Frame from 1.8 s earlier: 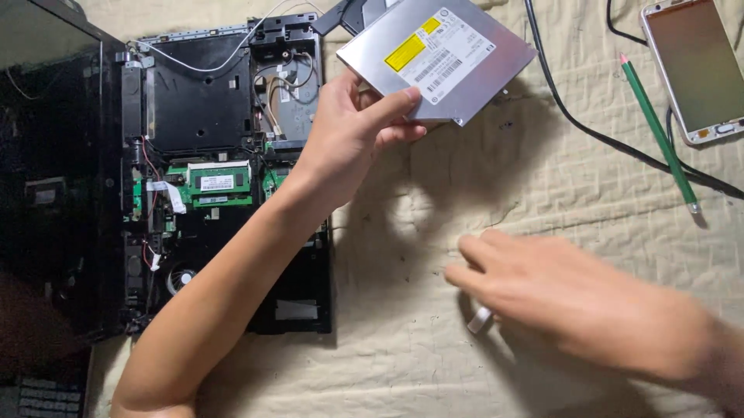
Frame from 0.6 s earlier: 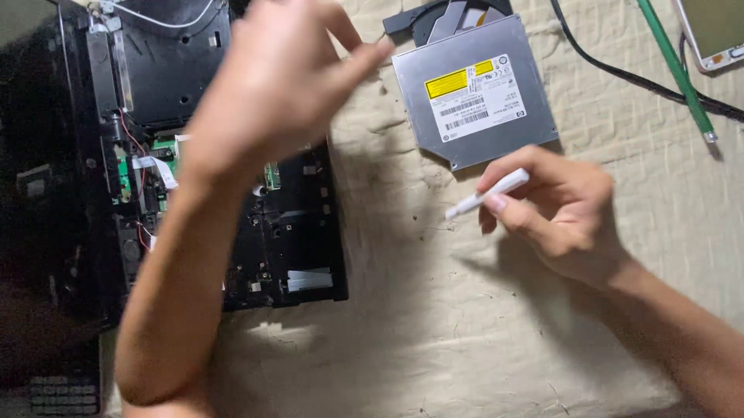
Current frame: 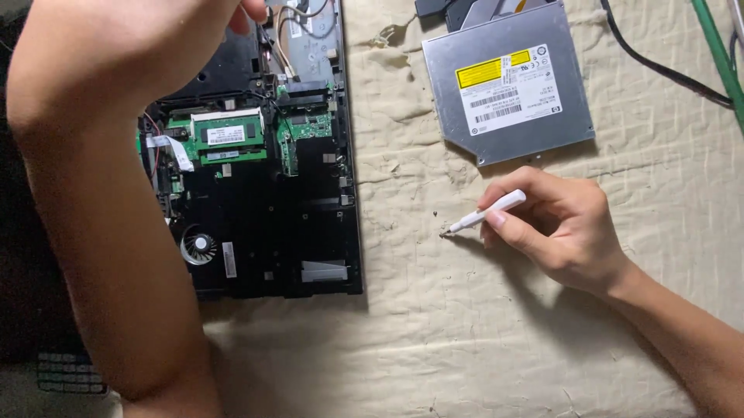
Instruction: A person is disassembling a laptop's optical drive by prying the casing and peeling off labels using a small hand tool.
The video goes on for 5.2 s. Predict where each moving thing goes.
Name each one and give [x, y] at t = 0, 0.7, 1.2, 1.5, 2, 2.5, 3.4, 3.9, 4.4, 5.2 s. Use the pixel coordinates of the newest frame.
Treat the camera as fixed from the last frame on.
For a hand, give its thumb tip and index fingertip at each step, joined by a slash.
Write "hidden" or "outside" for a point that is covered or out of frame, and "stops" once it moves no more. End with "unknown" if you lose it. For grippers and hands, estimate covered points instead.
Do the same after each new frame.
small white screwdriver: [486, 214] [625, 165] [631, 168] [634, 157] [624, 159] [614, 151] [541, 183] [565, 163] [612, 146] [631, 142]
left hand: [350, 18]/[315, 40] [525, 181]/[524, 165] [537, 187]/[522, 189] [540, 173]/[530, 174] [533, 145]/[525, 151] [546, 130]/[533, 138] [490, 188]/[462, 186] [516, 132]/[496, 147] [536, 124]/[538, 130] [547, 125]/[536, 131]
right hand: [491, 215]/[485, 210] [635, 166]/[627, 158] [645, 165]/[637, 161] [647, 153]/[643, 154] [625, 162]/[643, 158] [621, 158]/[624, 146] [571, 197]/[555, 180] [590, 180]/[580, 157] [636, 161]/[632, 142] [649, 154]/[644, 135]

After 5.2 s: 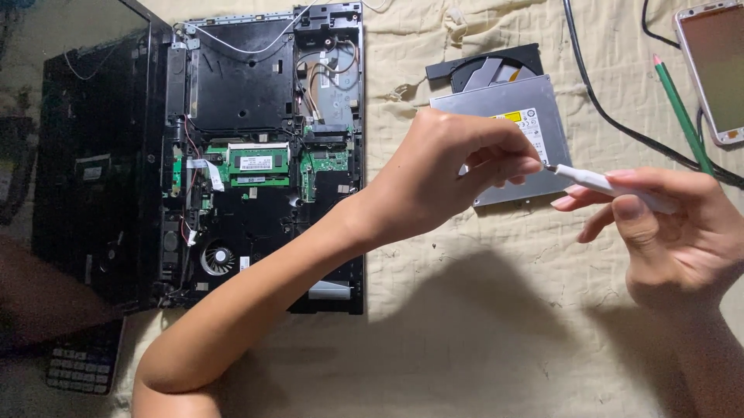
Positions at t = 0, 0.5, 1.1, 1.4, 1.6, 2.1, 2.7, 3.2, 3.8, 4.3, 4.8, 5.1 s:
silver optical drive with yellow label: [507, 116] [507, 116] [507, 116] [507, 116] [507, 116] [507, 116] [501, 132] [509, 135] [506, 135] [504, 134] [495, 132] [490, 135]
small white screwdriver: [609, 186] [612, 186] [597, 188] [593, 191] [607, 188] [706, 137] hidden hidden hidden hidden hidden hidden
left hand: [536, 165]/[528, 170] [542, 163]/[534, 171] [550, 165]/[554, 162] [557, 175]/[566, 160] [567, 183]/[578, 160] [492, 206]/[500, 137] [472, 196]/[490, 123] [471, 195]/[490, 129] [469, 194]/[490, 129] [467, 195]/[489, 130] [469, 191]/[488, 132] [470, 192]/[488, 137]
right hand: [624, 197]/[621, 182] [630, 199]/[626, 180] [603, 198]/[600, 177] [613, 203]/[591, 186] [632, 202]/[603, 187] [710, 140]/[680, 130] [492, 214]/[522, 212] [492, 202]/[522, 205] [483, 197]/[517, 198] [483, 199]/[517, 199] [477, 209]/[496, 210] [459, 205]/[496, 192]

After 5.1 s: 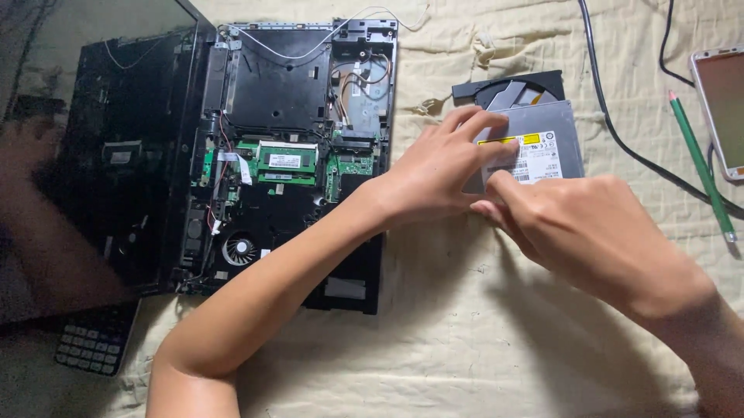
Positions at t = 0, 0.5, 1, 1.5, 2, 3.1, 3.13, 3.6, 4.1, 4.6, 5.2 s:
silver optical drive with yellow label: [525, 151] [527, 150] [527, 149] [528, 149] [527, 149] [528, 153] [528, 152] [528, 152] [529, 152] [518, 155] [392, 180]
small white screwdriver: hidden hidden hidden hidden hidden hidden hidden hidden hidden [641, 127] [541, 135]
left hand: [492, 206]/[514, 154] [495, 206]/[515, 150] [484, 199]/[516, 150] [493, 200]/[516, 152] [492, 201]/[515, 151] [491, 200]/[516, 151] [490, 200]/[516, 150] [487, 202]/[521, 135] [484, 202]/[520, 116] [484, 146]/[459, 42] [313, 152]/[287, 100]
right hand: [484, 216]/[521, 207] [483, 221]/[509, 211] [483, 227]/[501, 221] [494, 222]/[510, 214] [496, 223]/[507, 211] [500, 223]/[503, 218] [510, 219]/[505, 223] [503, 223]/[514, 224] [507, 229]/[507, 230] [603, 134]/[610, 133] [514, 140]/[521, 143]

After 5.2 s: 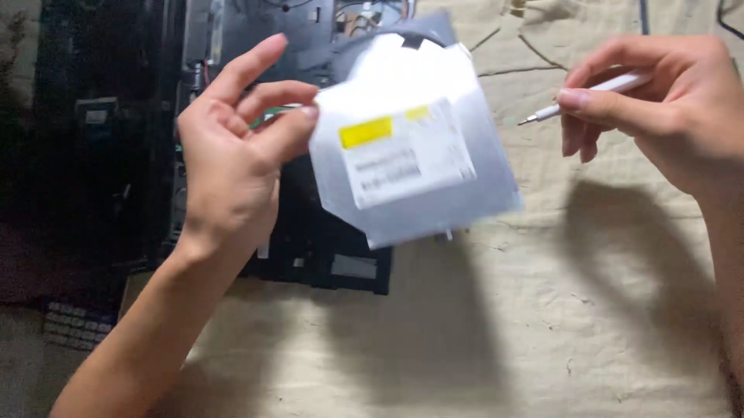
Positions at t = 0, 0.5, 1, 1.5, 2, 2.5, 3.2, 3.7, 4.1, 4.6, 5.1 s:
silver optical drive with yellow label: [409, 145] [345, 99] [339, 142] [336, 151] stops
small white screwdriver: [591, 93] [557, 130] [513, 194] [511, 193] [516, 187] [457, 226] [370, 91] [356, 84] [345, 99] [329, 109] [333, 108]
left hand: [320, 110]/[287, 44] [274, 114]/[237, 82] [260, 140]/[252, 117] [392, 220]/[390, 218] [418, 234]/[414, 222] [397, 251]/[403, 242] [325, 162]/[317, 133] [305, 147]/[276, 127] [286, 135]/[261, 133] [277, 135]/[260, 146] [287, 143]/[264, 147]
right hand: [556, 98]/[563, 103] [499, 144]/[518, 147] [495, 205]/[485, 196] [489, 209]/[484, 199] [495, 187]/[488, 187] [450, 235]/[450, 215] [335, 98]/[351, 89] [320, 94]/[332, 98] [319, 100]/[327, 102] [320, 118]/[307, 105] [319, 106]/[310, 112]

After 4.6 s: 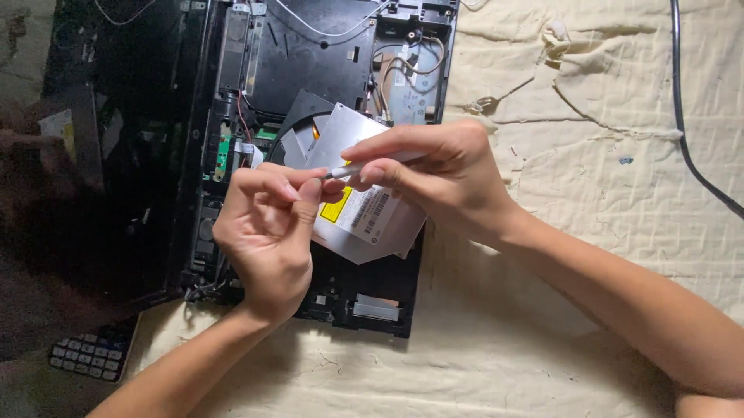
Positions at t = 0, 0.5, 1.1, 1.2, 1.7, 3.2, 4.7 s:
small white screwdriver: [372, 165] [376, 165] [375, 164] [375, 163] [384, 156] [396, 165] [396, 161]
left hand: [315, 185]/[298, 196] [325, 193]/[304, 199] [321, 186]/[319, 177] [321, 187]/[318, 176] [335, 195]/[318, 183] [351, 203]/[334, 186] [344, 197]/[342, 182]
right hand: [363, 174]/[348, 157] [364, 165]/[351, 164] [370, 157]/[355, 160] [369, 155]/[355, 161] [369, 146]/[361, 160] [368, 165]/[374, 177] [369, 158]/[379, 170]

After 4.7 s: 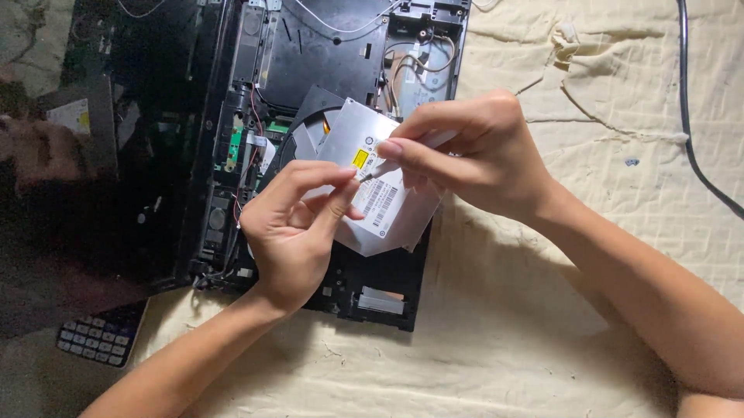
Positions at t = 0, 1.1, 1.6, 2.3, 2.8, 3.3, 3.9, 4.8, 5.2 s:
small white screwdriver: [407, 153] [383, 161] [384, 166] [386, 167] [387, 167] [389, 163] [389, 165] [416, 155] [414, 152]
left hand: [354, 189]/[353, 174] [340, 185]/[335, 178] [347, 194]/[340, 184] [359, 205]/[343, 182] [359, 204]/[345, 176] [355, 200]/[342, 177] [349, 190]/[347, 179] [359, 197]/[358, 178] [358, 197]/[357, 176]
right hand: [381, 150]/[390, 162] [373, 150]/[356, 162] [374, 151]/[357, 169] [376, 151]/[359, 174] [377, 148]/[364, 173] [380, 144]/[366, 167] [376, 152]/[375, 170] [380, 174]/[377, 174] [377, 171]/[375, 173]

